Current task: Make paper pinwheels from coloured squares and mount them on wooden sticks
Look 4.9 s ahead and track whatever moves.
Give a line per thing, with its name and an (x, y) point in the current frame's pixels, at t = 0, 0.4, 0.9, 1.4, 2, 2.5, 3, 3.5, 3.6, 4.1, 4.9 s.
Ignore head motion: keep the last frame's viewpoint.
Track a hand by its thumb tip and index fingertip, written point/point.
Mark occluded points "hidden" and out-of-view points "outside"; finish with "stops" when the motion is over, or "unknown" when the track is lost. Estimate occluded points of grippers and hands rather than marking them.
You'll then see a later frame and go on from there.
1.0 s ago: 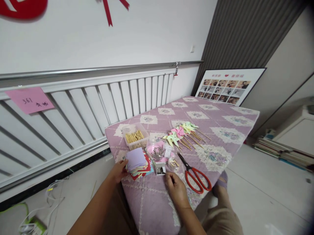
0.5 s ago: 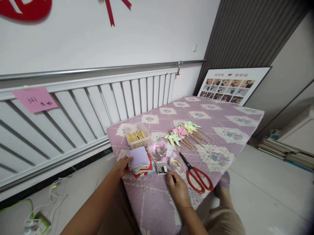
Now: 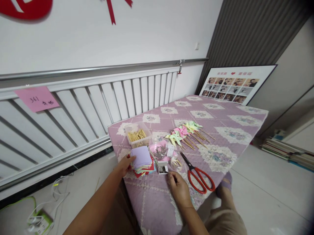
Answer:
lilac paper square with diagonal slits: (141, 156) (142, 156) (142, 156) (143, 156) (143, 156) (142, 161) stops
stack of coloured paper squares: (142, 161) (142, 161) (143, 161) (143, 161) (143, 161) (143, 165) (143, 167) stops
left hand: (137, 156)/(136, 155) (138, 156)/(137, 155) (140, 156)/(138, 154) (139, 155)/(137, 152) (140, 155)/(137, 153) (139, 162)/(133, 157) (137, 166)/(128, 157) (143, 171)/(144, 165) (143, 171)/(144, 165) (144, 171)/(143, 164) (139, 165)/(142, 166)

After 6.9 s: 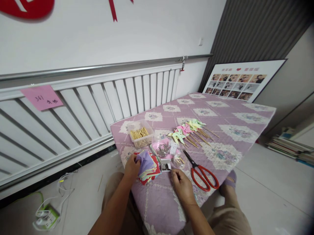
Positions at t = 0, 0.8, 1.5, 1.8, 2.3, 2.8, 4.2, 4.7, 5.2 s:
lilac paper square with diagonal slits: (145, 162) (143, 162) (163, 177) (169, 176) (172, 181) (170, 177) (176, 183) (174, 183) (175, 186)
left hand: (138, 159)/(139, 159) (132, 156)/(134, 156) (152, 179)/(159, 180) (154, 172)/(153, 165) (170, 175)/(172, 171) (165, 173)/(167, 169) (177, 188)/(175, 179) (174, 187)/(173, 182) (174, 193)/(175, 189)
right hand: (173, 172)/(170, 172) (173, 172)/(170, 172) (180, 174)/(173, 172) (180, 176)/(180, 179) (186, 180)/(184, 180) (179, 200)/(177, 188) (181, 192)/(181, 198) (180, 194)/(180, 197) (178, 192)/(186, 172)

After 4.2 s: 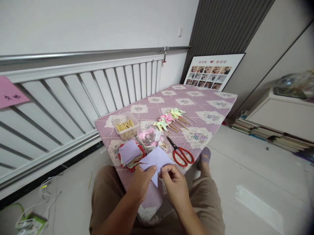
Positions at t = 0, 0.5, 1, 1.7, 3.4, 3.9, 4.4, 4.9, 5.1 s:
left hand: (158, 165)/(156, 159) (156, 165)/(155, 162) (156, 170)/(157, 167) (153, 171)/(155, 170) (158, 163)/(159, 162) (156, 167)/(158, 161) (155, 168)/(158, 162) stops
right hand: (162, 168)/(162, 173) (160, 170)/(161, 172) (159, 169)/(166, 151) (158, 169)/(157, 162) (164, 162)/(163, 158) (163, 167)/(163, 150) (160, 169)/(157, 163) stops

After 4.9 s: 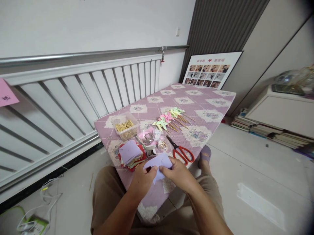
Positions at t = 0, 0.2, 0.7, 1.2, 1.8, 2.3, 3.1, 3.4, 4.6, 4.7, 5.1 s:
lilac paper square with diagonal slits: (159, 164) (159, 165) (156, 163) (155, 161) (156, 162) (155, 161) (154, 161) (156, 163) (154, 162) (155, 160) (155, 159)
left hand: (156, 167)/(158, 160) (156, 167)/(159, 163) (155, 165)/(157, 165) (157, 166)/(159, 161) (156, 167)/(159, 160) (156, 167)/(159, 163) (157, 167)/(160, 172) (156, 167)/(159, 171) (154, 160)/(153, 164) (153, 159)/(154, 161) (155, 160)/(156, 160)
right hand: (160, 168)/(157, 166) (160, 167)/(157, 165) (171, 161)/(170, 164) (161, 168)/(161, 169) (161, 168)/(162, 172) (161, 168)/(162, 171) (160, 167)/(163, 170) (165, 163)/(167, 161) (170, 165)/(170, 161) (170, 169)/(170, 167) (162, 177)/(159, 167)

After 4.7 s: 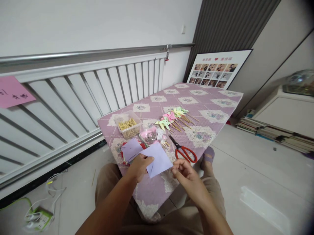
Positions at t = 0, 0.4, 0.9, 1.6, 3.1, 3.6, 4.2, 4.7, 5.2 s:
lilac paper square with diagonal slits: (157, 159) (157, 158) (156, 159) (159, 161) (160, 163) (161, 163) (161, 163) stops
left hand: (156, 158)/(156, 160) (157, 159)/(158, 159) (156, 158)/(158, 156) (157, 161)/(159, 163) (161, 166)/(162, 163) (159, 166)/(159, 168) (160, 166)/(162, 165) (162, 168)/(161, 161) (160, 166)/(163, 167)
right hand: (173, 168)/(173, 166) (164, 176)/(161, 166) (164, 176)/(161, 166) (165, 174)/(161, 167) (167, 176)/(164, 172) (168, 171)/(167, 176) (167, 169)/(168, 176) (165, 169)/(166, 172) (165, 168)/(166, 173)

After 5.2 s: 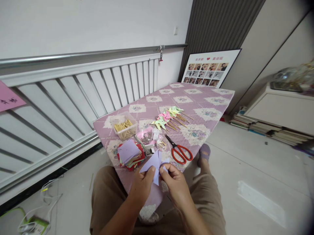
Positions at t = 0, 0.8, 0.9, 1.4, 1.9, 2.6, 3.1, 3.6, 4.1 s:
left hand: (154, 166)/(158, 167) (151, 167)/(154, 176) (152, 167)/(155, 175) (157, 171)/(157, 162) (153, 166)/(152, 161) (150, 167)/(150, 164) (151, 169)/(152, 166) (152, 169)/(153, 166) (149, 167)/(150, 162)
right hand: (160, 167)/(161, 172) (160, 166)/(161, 172) (160, 166)/(161, 172) (159, 166)/(160, 171) (159, 169)/(161, 164) (159, 174)/(159, 177) (158, 171)/(160, 177) (158, 171)/(161, 177) (164, 167)/(167, 169)

